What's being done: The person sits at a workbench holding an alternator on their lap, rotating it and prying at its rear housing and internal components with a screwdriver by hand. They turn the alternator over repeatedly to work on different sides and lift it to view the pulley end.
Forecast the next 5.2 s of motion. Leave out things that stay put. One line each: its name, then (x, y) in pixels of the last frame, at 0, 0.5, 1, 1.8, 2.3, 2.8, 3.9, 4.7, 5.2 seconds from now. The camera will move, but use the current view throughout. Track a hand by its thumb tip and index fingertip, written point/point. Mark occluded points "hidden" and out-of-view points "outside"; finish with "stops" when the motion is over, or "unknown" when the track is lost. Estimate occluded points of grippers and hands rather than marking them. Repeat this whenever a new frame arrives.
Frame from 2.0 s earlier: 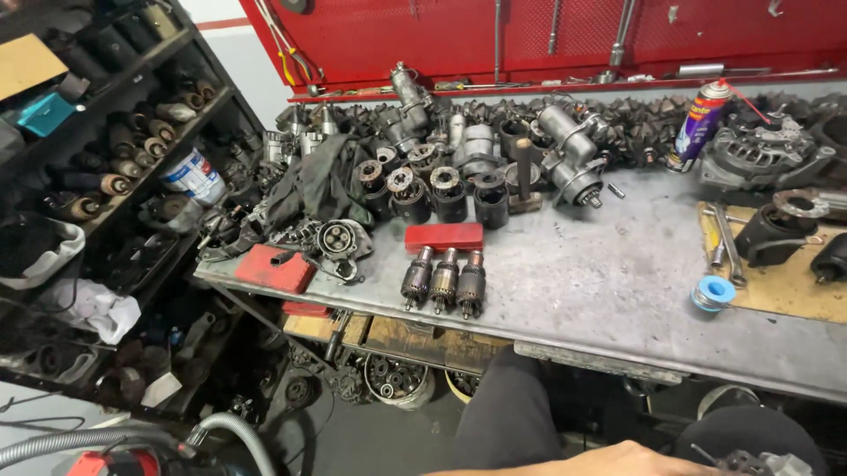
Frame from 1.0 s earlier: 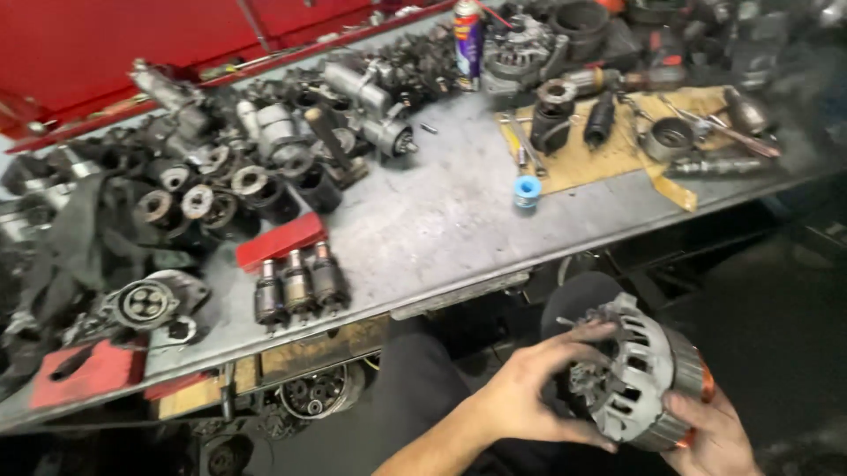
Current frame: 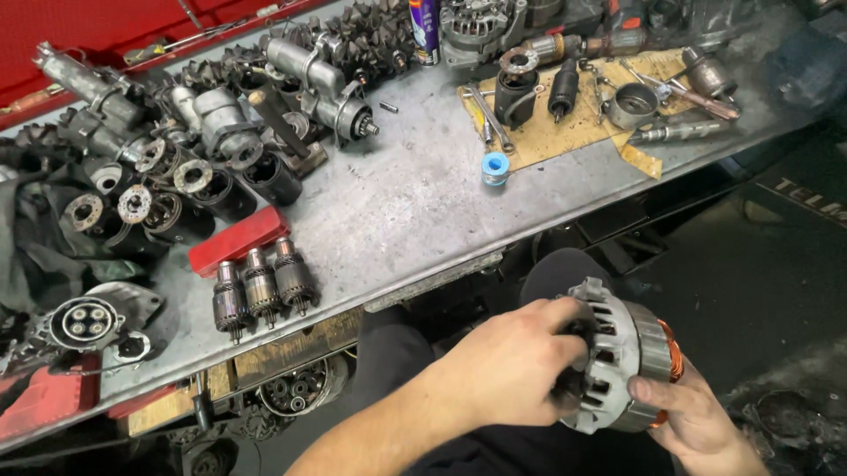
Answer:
gray alternator with copper windings: (617, 360) (614, 368) (611, 371) (631, 329) (613, 314) (632, 316) (605, 342) (616, 359) (617, 366)
left hand: (568, 397)/(572, 364) (568, 416)/(567, 389) (566, 424)/(574, 393) (616, 399)/(612, 320) (587, 323)/(599, 287) (592, 324)/(616, 299) (579, 347)/(598, 314) (617, 411)/(625, 351) (580, 358)/(611, 347)
right hand: (635, 390)/(616, 320) (639, 422)/(613, 330) (626, 421)/(617, 334) (639, 362)/(644, 310) (598, 343)/(615, 298) unknown

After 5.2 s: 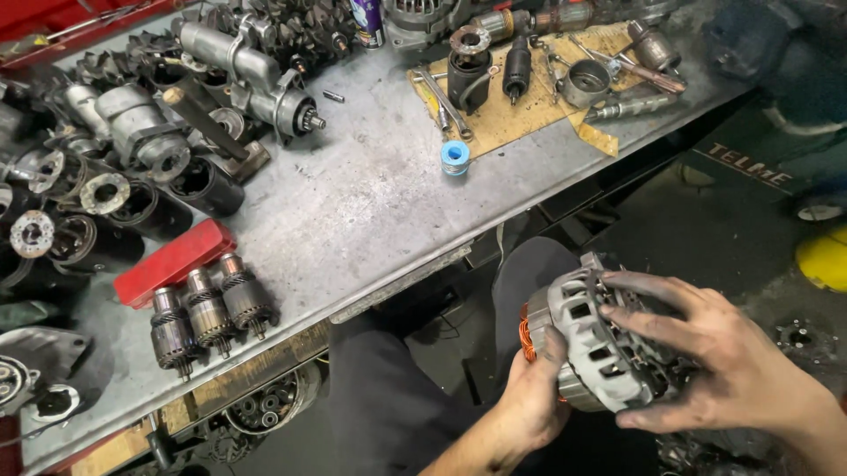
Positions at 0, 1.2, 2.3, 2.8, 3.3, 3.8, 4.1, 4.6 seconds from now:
gray alternator with copper windings: (593, 341) (591, 330) (569, 335) (560, 333) (558, 334) (562, 334) (562, 335) (554, 338)
left hand: (556, 337)/(582, 321) (591, 398)/(605, 332) (554, 375)/(580, 335) (562, 392)/(580, 339) (556, 354)/(568, 323) (579, 364)/(579, 332) (581, 371)/(578, 330) (579, 390)/(574, 326)
right hand: (623, 428)/(598, 312) (627, 417)/(599, 313) (606, 420)/(605, 327) (604, 417)/(604, 334) (601, 417)/(596, 328) (601, 420)/(603, 338) (605, 426)/(601, 339) (591, 425)/(582, 328)

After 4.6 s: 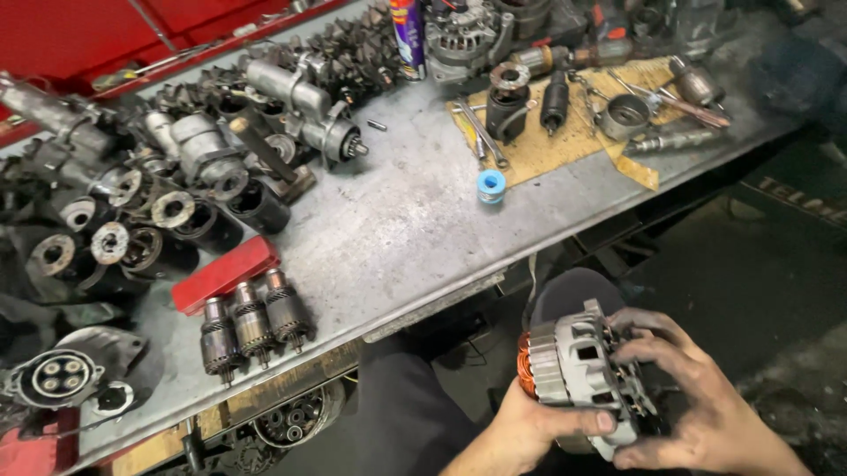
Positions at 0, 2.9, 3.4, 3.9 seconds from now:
gray alternator with copper windings: (580, 373) (574, 317) (575, 313) (579, 340)
right hand: (618, 468)/(610, 365) (605, 334)/(597, 315) (615, 322)/(609, 310) (628, 351)/(596, 319)

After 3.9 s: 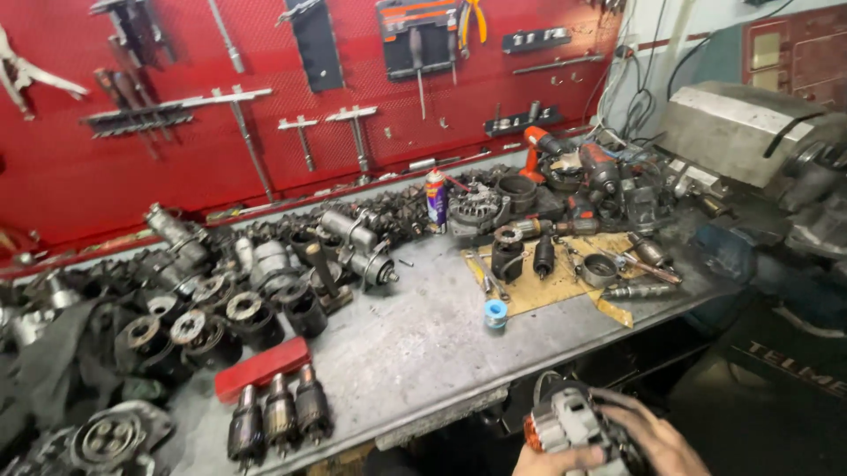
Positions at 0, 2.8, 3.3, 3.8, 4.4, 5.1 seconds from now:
gray alternator with copper windings: (576, 426) hidden hidden (501, 361) (681, 468) outside
black-handled screwdriver: (453, 56) (460, 75) (523, 130) (690, 275) outside outside
right hand: (620, 442)/(591, 414) (454, 81)/(463, 93) (516, 167)/(518, 155) (722, 320)/(696, 287) outside outside

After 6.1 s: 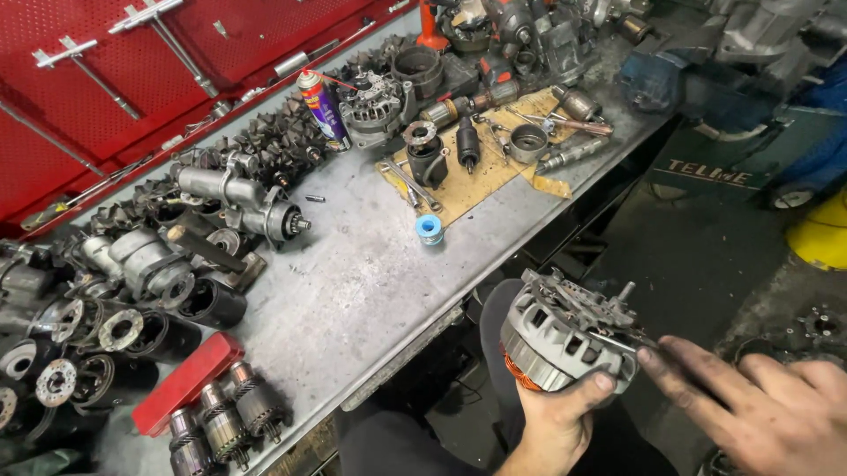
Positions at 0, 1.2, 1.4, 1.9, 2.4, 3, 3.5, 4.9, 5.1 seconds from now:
gray alternator with copper windings: (566, 336) (558, 341) (553, 340) (553, 338) (547, 346) (550, 370) (546, 365) (547, 349) (545, 349)
black-handled screwdriver: (658, 357) (656, 356) (656, 354) (648, 364) (646, 371) (604, 369) (590, 378) (592, 332) (593, 327)
left hand: (612, 385)/(562, 312) (605, 396)/(555, 316) (602, 395)/(544, 314) (602, 392)/(558, 326) (581, 405)/(541, 329) (512, 411)/(531, 341) (503, 393)/(527, 352) (566, 410)/(555, 341) (568, 407)/(552, 343)
right hand: (706, 394)/(647, 349) (710, 407)/(648, 347) (708, 402)/(649, 349) (699, 403)/(651, 361) (701, 410)/(637, 356) (605, 449)/(575, 330) (590, 453)/(565, 338) (597, 360)/(571, 308) (592, 356)/(575, 308)

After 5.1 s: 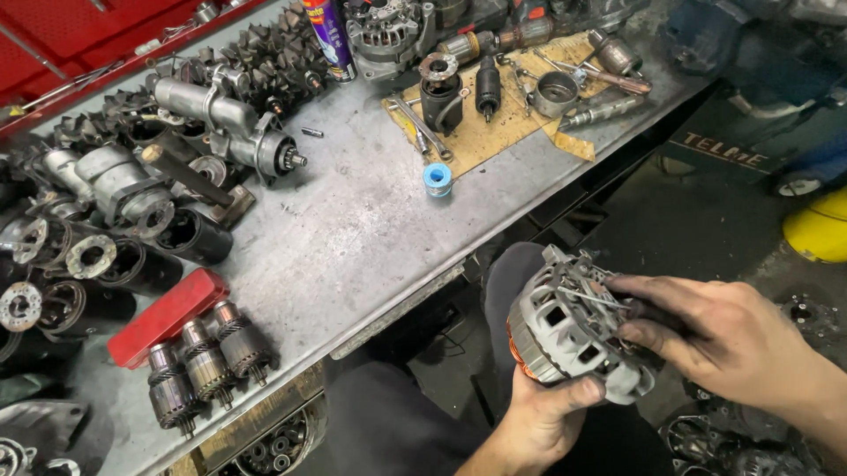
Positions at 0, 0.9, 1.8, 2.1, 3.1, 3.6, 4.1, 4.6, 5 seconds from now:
gray alternator with copper windings: (577, 328) (600, 334) (601, 328) (593, 322) (577, 323) (570, 336) (568, 333) (562, 329) (562, 324)
black-handled screwdriver: (635, 309) (690, 382) (665, 400) (628, 397) (661, 360) (639, 306) (587, 286) (576, 269) (576, 265)
left hand: (601, 393)/(584, 321) (628, 402)/(603, 325) (618, 389)/(574, 312) (583, 360)/(517, 296) (532, 340)/(507, 293) (519, 338)/(510, 288) (514, 329)/(511, 283) (510, 320)/(512, 278) (512, 318)/(518, 276)
right hand: (630, 341)/(616, 287) (730, 430)/(691, 380) (695, 430)/(666, 387) (657, 433)/(627, 385) (676, 411)/(636, 338) (623, 344)/(615, 282) (646, 295)/(580, 273) (641, 265)/(569, 260) (637, 263)/(572, 258)

